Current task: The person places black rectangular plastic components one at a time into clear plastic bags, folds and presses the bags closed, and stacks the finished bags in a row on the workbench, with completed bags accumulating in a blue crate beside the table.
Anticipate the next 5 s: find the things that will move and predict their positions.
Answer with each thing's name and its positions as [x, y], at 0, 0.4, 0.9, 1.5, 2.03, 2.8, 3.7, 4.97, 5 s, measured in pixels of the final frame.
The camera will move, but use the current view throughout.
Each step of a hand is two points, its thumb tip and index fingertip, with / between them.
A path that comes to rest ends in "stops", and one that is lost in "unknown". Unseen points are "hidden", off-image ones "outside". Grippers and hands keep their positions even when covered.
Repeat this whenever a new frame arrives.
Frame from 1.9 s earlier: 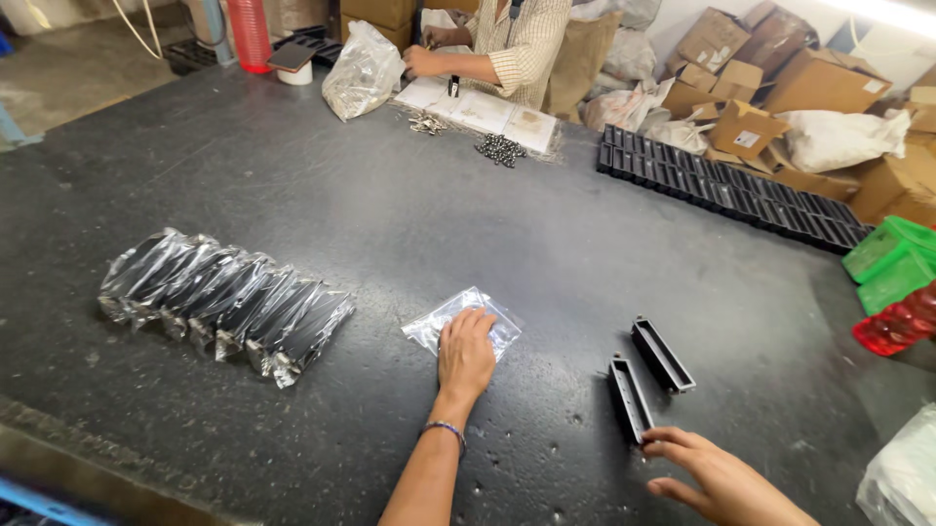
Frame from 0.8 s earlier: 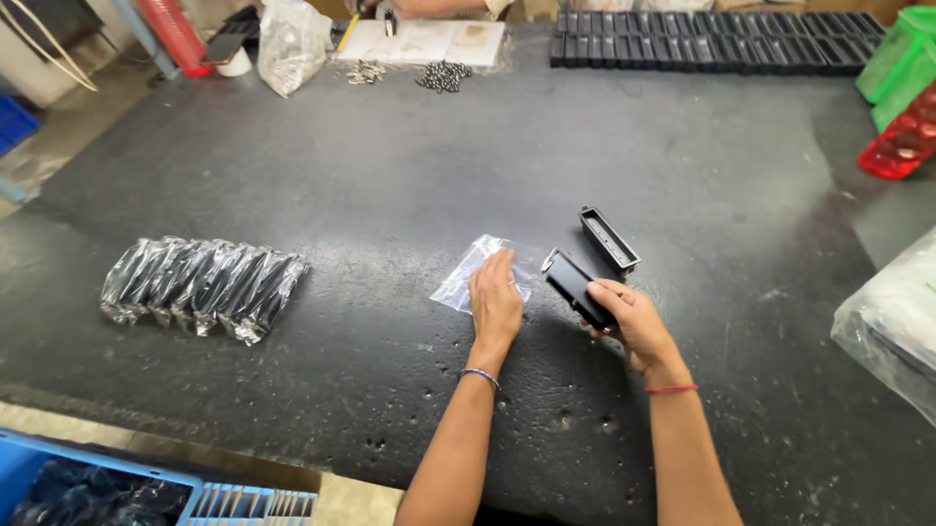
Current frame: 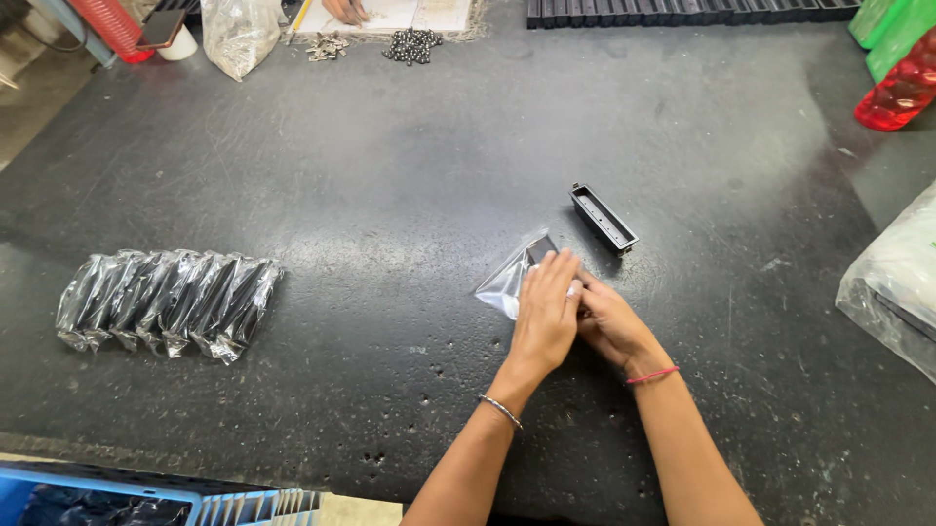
black rectangular plastic component: [557, 267] [563, 265] [576, 256] [564, 271] [565, 278] [553, 322] [545, 346] [580, 276] [580, 275]
clear plastic bag: [522, 278] [551, 270] [560, 256] [556, 275] [572, 277] [579, 315] [553, 337] [573, 270] [574, 270]
left hand: [575, 284]/[573, 256] [606, 305]/[608, 270] [587, 310]/[583, 293] [600, 328]/[594, 308] [622, 347]/[616, 325] [561, 283]/[548, 250] [577, 318]/[537, 302] [556, 282]/[508, 227] [567, 294]/[519, 231]
right hand: [572, 284]/[556, 265] [588, 281]/[562, 276] [579, 275]/[578, 251] [576, 281]/[583, 274] [579, 283]/[580, 291] [656, 255]/[642, 256] [657, 254]/[642, 255] [603, 269]/[599, 258] [605, 267]/[601, 257]

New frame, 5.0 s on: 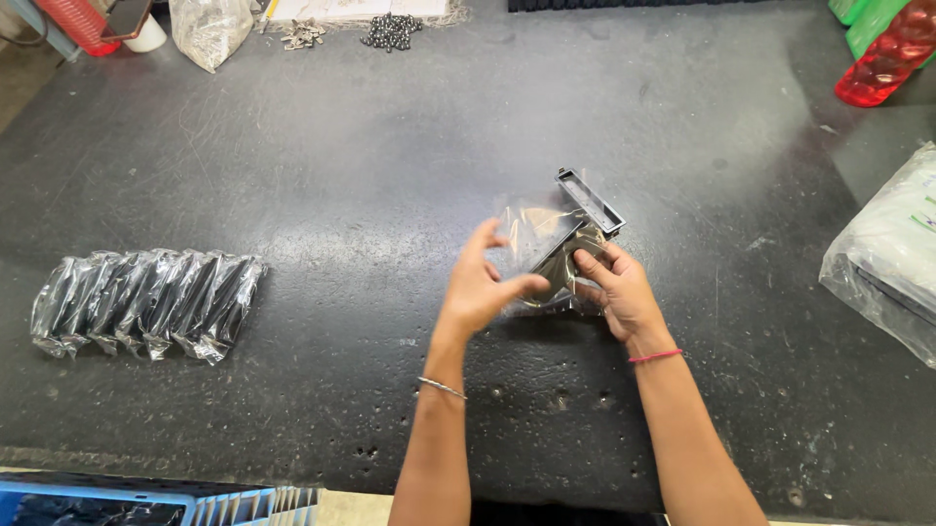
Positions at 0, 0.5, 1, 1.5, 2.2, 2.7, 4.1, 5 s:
black rectangular plastic component: [556, 263] [523, 302] [524, 308] [526, 308] [515, 285] [542, 282] stops
clear plastic bag: [550, 257] [523, 295] [526, 302] [528, 302] [527, 278] [549, 277] stops
left hand: [542, 283]/[495, 220] [503, 251]/[496, 252] [524, 265]/[519, 253] [535, 270]/[518, 222] [529, 261]/[524, 242] [552, 275]/[543, 254] [549, 282]/[558, 256] [538, 280]/[559, 258]
right hand: [580, 254]/[576, 244] [545, 288]/[536, 271] [541, 290]/[531, 273] [546, 287]/[535, 272] [546, 282]/[558, 241] [585, 246]/[588, 246] [568, 262]/[558, 256] [568, 258]/[550, 254]

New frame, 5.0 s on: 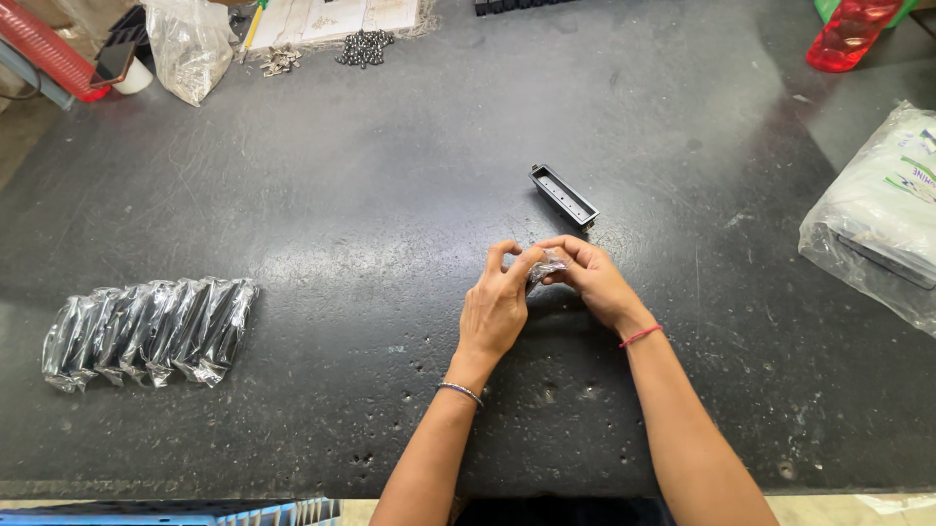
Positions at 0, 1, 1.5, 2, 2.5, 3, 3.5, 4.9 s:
black rectangular plastic component: [532, 275] [527, 285] [532, 281] [520, 276] [513, 278] [516, 278] [508, 277] [239, 337]
clear plastic bag: [541, 270] [532, 280] [536, 276] [523, 271] [517, 275] [520, 273] [512, 272] [239, 337]
left hand: [522, 276]/[540, 252] [522, 282]/[535, 259] [527, 283]/[533, 252] [522, 275]/[521, 250] [526, 276]/[520, 253] [524, 273]/[517, 252] [516, 272]/[501, 250] [308, 283]/[272, 249]
right hand: [552, 251]/[535, 250] [546, 257]/[540, 255] [544, 253]/[546, 254] [543, 263]/[536, 261] [538, 265]/[535, 262] [537, 261]/[531, 259] [527, 269]/[523, 263] [579, 229]/[574, 224]

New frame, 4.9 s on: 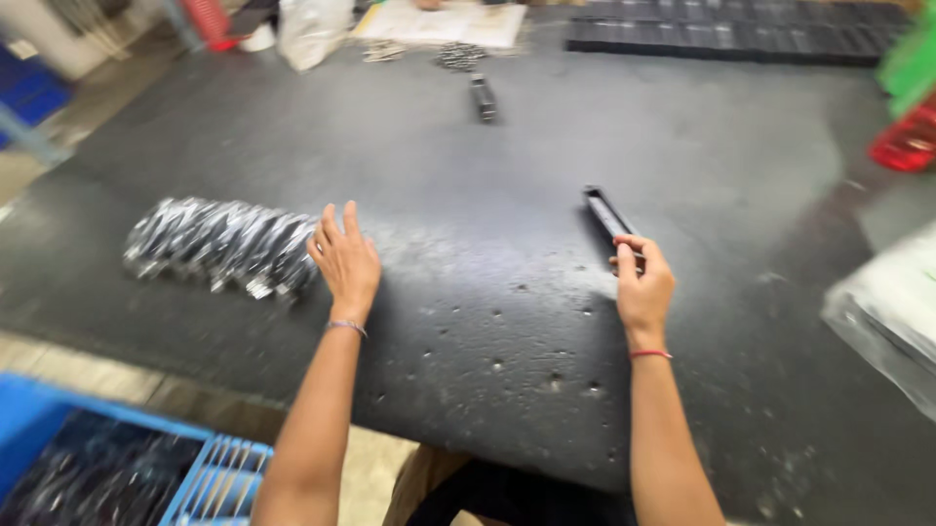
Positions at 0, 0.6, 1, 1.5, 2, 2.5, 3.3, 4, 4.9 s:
black rectangular plastic component: [611, 224] [607, 219] [578, 253] [545, 268] stops
clear plastic bag: hidden hidden hidden hidden hidden hidden [885, 347] [660, 330] [584, 259]
clear plastic bag: hidden hidden hidden hidden hidden hidden hidden [795, 344] [800, 392]
left hand: [370, 236]/[350, 196] [550, 263]/[541, 232] [531, 247]/[518, 223] [518, 241]/[505, 224] [522, 241]/[511, 225] [521, 240]/[512, 226] [540, 244]/[528, 216] [625, 357]/[673, 331] [560, 259]/[550, 262]
right hand: [624, 247]/[620, 241] [606, 259]/[618, 232] [572, 286]/[583, 277] [872, 314]/[899, 299] outside outside [829, 349]/[862, 352] [647, 390]/[653, 370] [798, 390]/[797, 380]

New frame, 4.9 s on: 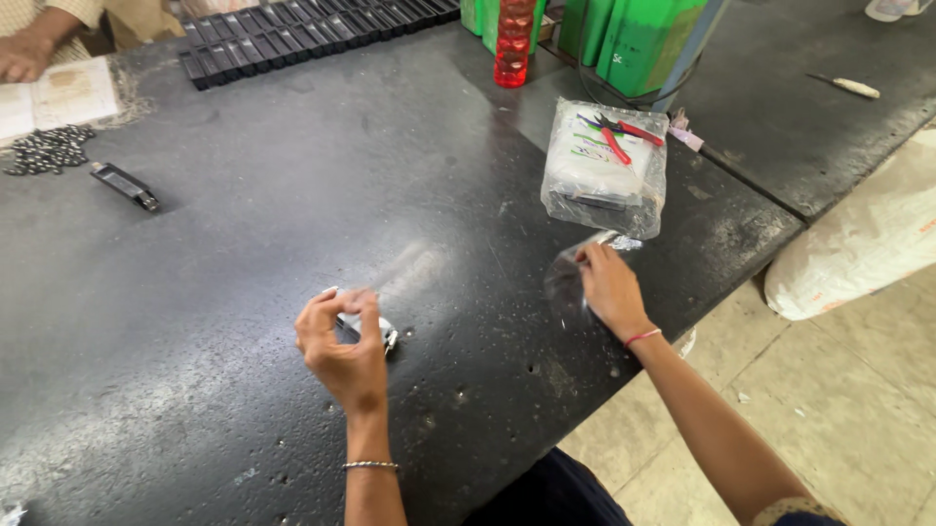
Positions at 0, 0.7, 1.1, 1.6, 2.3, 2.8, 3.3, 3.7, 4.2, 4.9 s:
clear plastic bag: [388, 285] [323, 285] [326, 294] [346, 306] [331, 282] [411, 373] [405, 360] [417, 349] [428, 361] [440, 360]
clear plastic bag: [585, 266] [613, 173] hidden hidden hidden hidden hidden hidden hidden hidden
left hand: [367, 300]/[360, 309] [309, 297]/[283, 297] [310, 298]/[281, 296] [303, 294]/[292, 283] [289, 301]/[229, 308] [368, 304]/[363, 290] [347, 297]/[351, 298] [347, 290]/[354, 310] [364, 298]/[371, 295] [366, 308]/[375, 307]
right hand: [583, 265]/[578, 260] [563, 143]/[586, 133] [557, 152]/[568, 141] [545, 201]/[551, 189] [387, 268]/[383, 272] [388, 311]/[382, 311] [380, 287]/[378, 290] [375, 276]/[391, 296] [375, 286]/[390, 306] [379, 283]/[379, 292]

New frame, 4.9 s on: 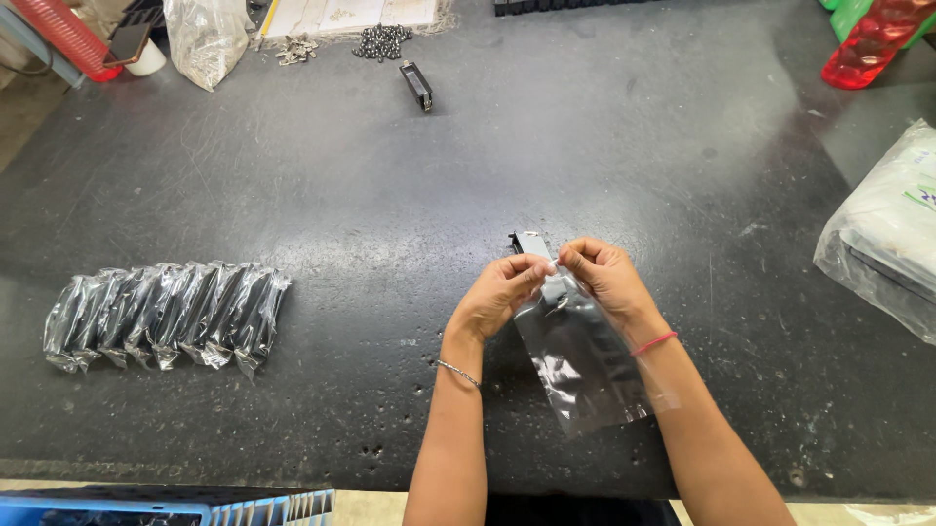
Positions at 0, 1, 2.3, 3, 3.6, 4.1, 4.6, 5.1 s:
black rectangular plastic component: [541, 270] [541, 270] [541, 270] [541, 270] [541, 270] [539, 265] [574, 249] [566, 283]
clear plastic bag: [585, 351] [542, 305] [621, 236] [564, 263] [489, 247] [458, 271] [444, 269] [448, 264]
left hand: [542, 268]/[549, 271] [537, 264]/[540, 274] [615, 312]/[615, 328] [517, 251]/[514, 249] [517, 256]/[491, 214] [497, 277]/[490, 233] [490, 250]/[483, 229] [497, 254]/[496, 233]
right hand: [565, 251]/[560, 259] [609, 228]/[596, 258] [577, 246]/[605, 195] [524, 308]/[536, 231] [520, 307]/[530, 233] [533, 285]/[528, 252] [596, 251]/[585, 237] [591, 271]/[567, 270]

